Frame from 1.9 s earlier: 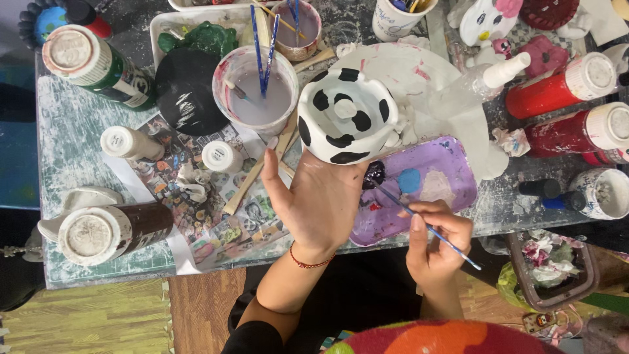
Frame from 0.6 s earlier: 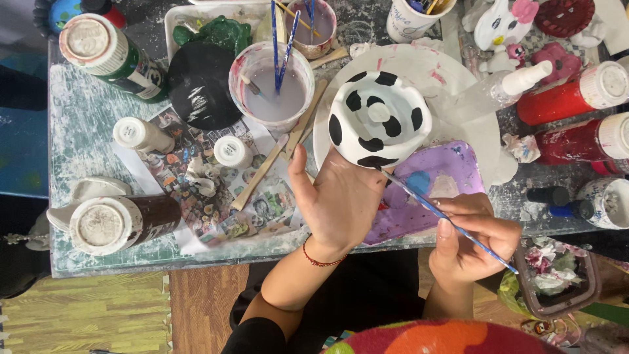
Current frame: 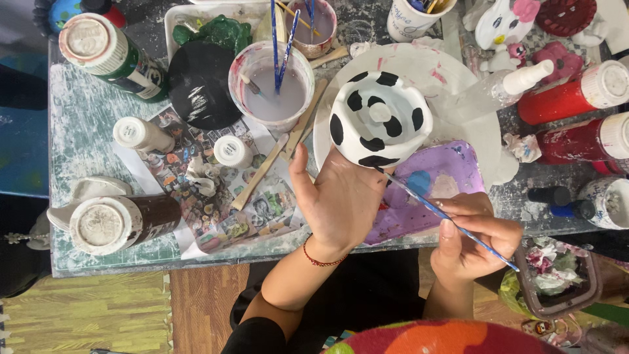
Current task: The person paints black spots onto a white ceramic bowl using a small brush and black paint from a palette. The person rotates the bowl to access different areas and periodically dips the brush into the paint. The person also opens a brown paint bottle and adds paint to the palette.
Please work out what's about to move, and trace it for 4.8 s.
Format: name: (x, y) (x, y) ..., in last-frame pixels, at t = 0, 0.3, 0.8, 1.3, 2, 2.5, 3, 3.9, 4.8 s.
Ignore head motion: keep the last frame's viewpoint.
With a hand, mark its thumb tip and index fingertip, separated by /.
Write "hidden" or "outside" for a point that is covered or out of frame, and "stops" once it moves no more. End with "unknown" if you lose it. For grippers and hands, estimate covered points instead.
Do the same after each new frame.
white ceramic bowl with black spots: (380, 119) (380, 119) (377, 119) (385, 121) (389, 122) stops
thin blue paintbrush: (448, 219) (449, 219) (451, 218) (459, 214) (467, 214) (467, 218) (472, 219) (466, 221) (472, 228)
left hand: (297, 146)/(371, 102) (298, 145)/(371, 103) (294, 144)/(368, 104) (301, 142)/(377, 115) (304, 140)/(383, 112) (307, 139)/(386, 115) (304, 143)/(381, 109) (310, 138)/(386, 115) (312, 135)/(389, 110)
right hand: (443, 217)/(473, 215) (445, 217)/(476, 215) (446, 218)/(476, 216) (459, 211)/(485, 210) (471, 212)/(491, 212) (473, 217)/(491, 219) (479, 220)/(497, 221) (473, 223)/(495, 222) (487, 229)/(504, 231)

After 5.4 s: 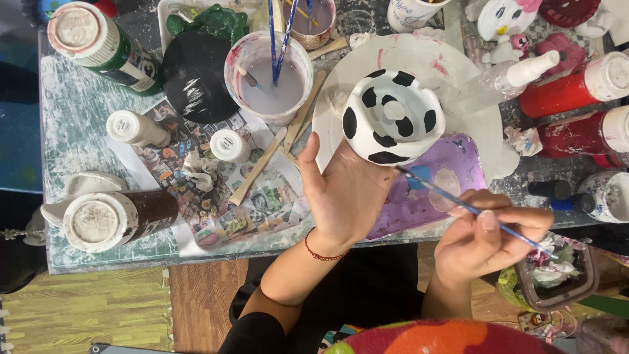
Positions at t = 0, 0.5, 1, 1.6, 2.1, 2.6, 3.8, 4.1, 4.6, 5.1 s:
thin blue paintbrush: (474, 211) (477, 221) (460, 232) (456, 222) (459, 228) (461, 224) (469, 221) (468, 222) stops
right hand: (493, 207)/(499, 214) (493, 223)/(509, 224) (464, 239)/(490, 240) (453, 225)/(481, 223) (466, 235)/(490, 232) (467, 230)/(487, 227) (485, 226)/(501, 225) (483, 226)/(498, 225) (484, 225)/(500, 226) (477, 229)/(497, 229)

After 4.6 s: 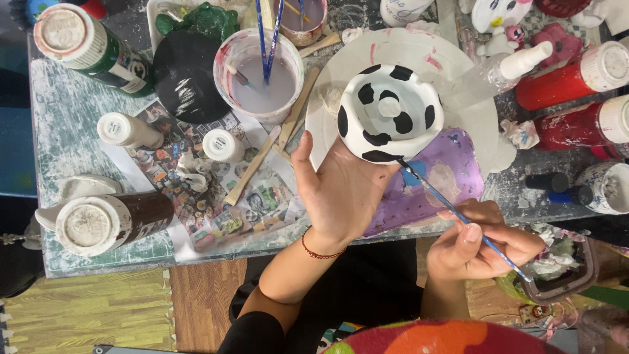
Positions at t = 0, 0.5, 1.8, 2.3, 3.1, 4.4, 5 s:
right hand: (481, 221)/(497, 222) (474, 225)/(494, 225) (468, 232)/(493, 235) (465, 228)/(491, 228) (468, 229)/(492, 230) (465, 228)/(487, 227) (463, 206)/(486, 204)

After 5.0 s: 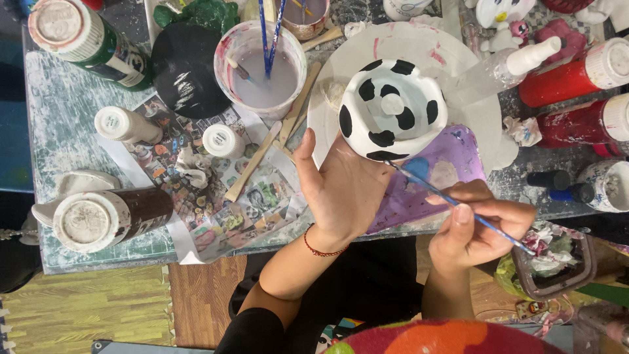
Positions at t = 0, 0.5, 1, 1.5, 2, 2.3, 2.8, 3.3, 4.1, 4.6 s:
white ceramic bowl with black spots: (393, 110) (391, 112) (369, 105) (352, 108) (356, 112) (357, 111) (358, 112) (357, 115) (354, 115) (369, 119)
thin blue paintbrush: (462, 208) (487, 227) (448, 199) (452, 200) (433, 214) (435, 214) (441, 210) (445, 210) (468, 213) (438, 216)
left hand: (304, 130)/(382, 99) (304, 134)/(375, 94) (272, 135)/(349, 85) (267, 139)/(339, 90) (280, 149)/(346, 90) (278, 148)/(345, 92) (278, 148)/(348, 95) (280, 147)/(348, 97) (277, 149)/(342, 96) (286, 142)/(359, 102)
right hand: (465, 204)/(487, 202) (506, 227)/(513, 229) (443, 199)/(459, 195) (454, 197)/(459, 199) (431, 210)/(443, 213) (438, 203)/(446, 207) (447, 201)/(451, 206) (456, 201)/(457, 209) (505, 211)/(488, 216) (452, 227)/(470, 217)

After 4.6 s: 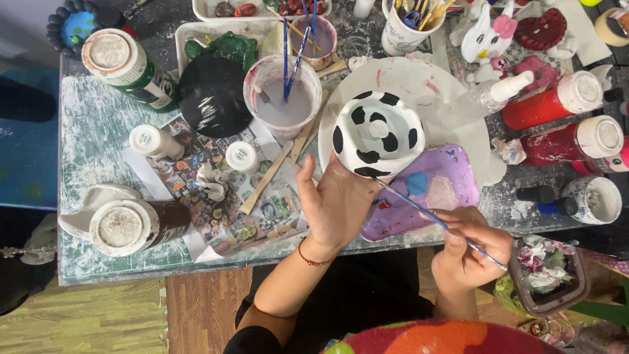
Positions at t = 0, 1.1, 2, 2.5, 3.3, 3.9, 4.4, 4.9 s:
white ceramic bowl with black spots: (378, 135) (381, 135) (380, 136) (380, 136) (356, 130) (366, 131) (371, 132) (371, 132)
thin blue paintbrush: (440, 222) (445, 215) (447, 215) (446, 216) (459, 222) (443, 222) (452, 228) (448, 224)
left hand: (307, 154)/(369, 121) (309, 153)/(370, 124) (310, 156)/(367, 121) (311, 155)/(368, 120) (293, 168)/(340, 116) (300, 162)/(349, 116) (304, 161)/(354, 117) (305, 161)/(355, 117)
right hand: (453, 232)/(469, 224) (461, 223)/(469, 219) (464, 223)/(472, 219) (463, 225)/(471, 221) (480, 227)/(482, 222) (446, 223)/(452, 217) (454, 224)/(457, 218) (452, 221)/(455, 217)

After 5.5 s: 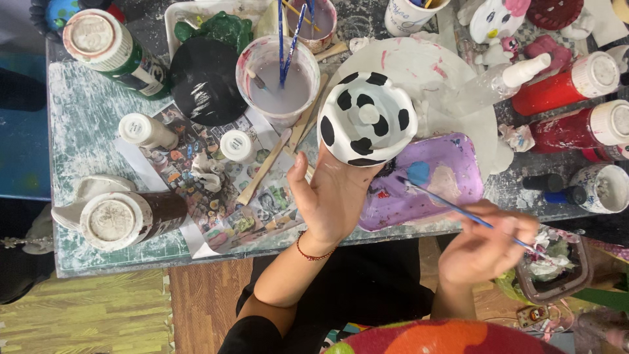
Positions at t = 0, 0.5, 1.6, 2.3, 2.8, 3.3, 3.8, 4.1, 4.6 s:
white ceramic bowl with black spots: (368, 118) (377, 122) stops
thin blue paintbrush: (475, 218) (441, 218) (446, 199) (447, 200) (447, 199) (449, 204) (447, 199) stops
left hand: (298, 152)/(350, 102) (304, 149)/(362, 106) stops
right hand: (507, 217)/(494, 218) (463, 230)/(475, 219) (464, 206)/(469, 205) (464, 203)/(469, 205) (463, 202)/(471, 204) (457, 208)/(470, 206) stops

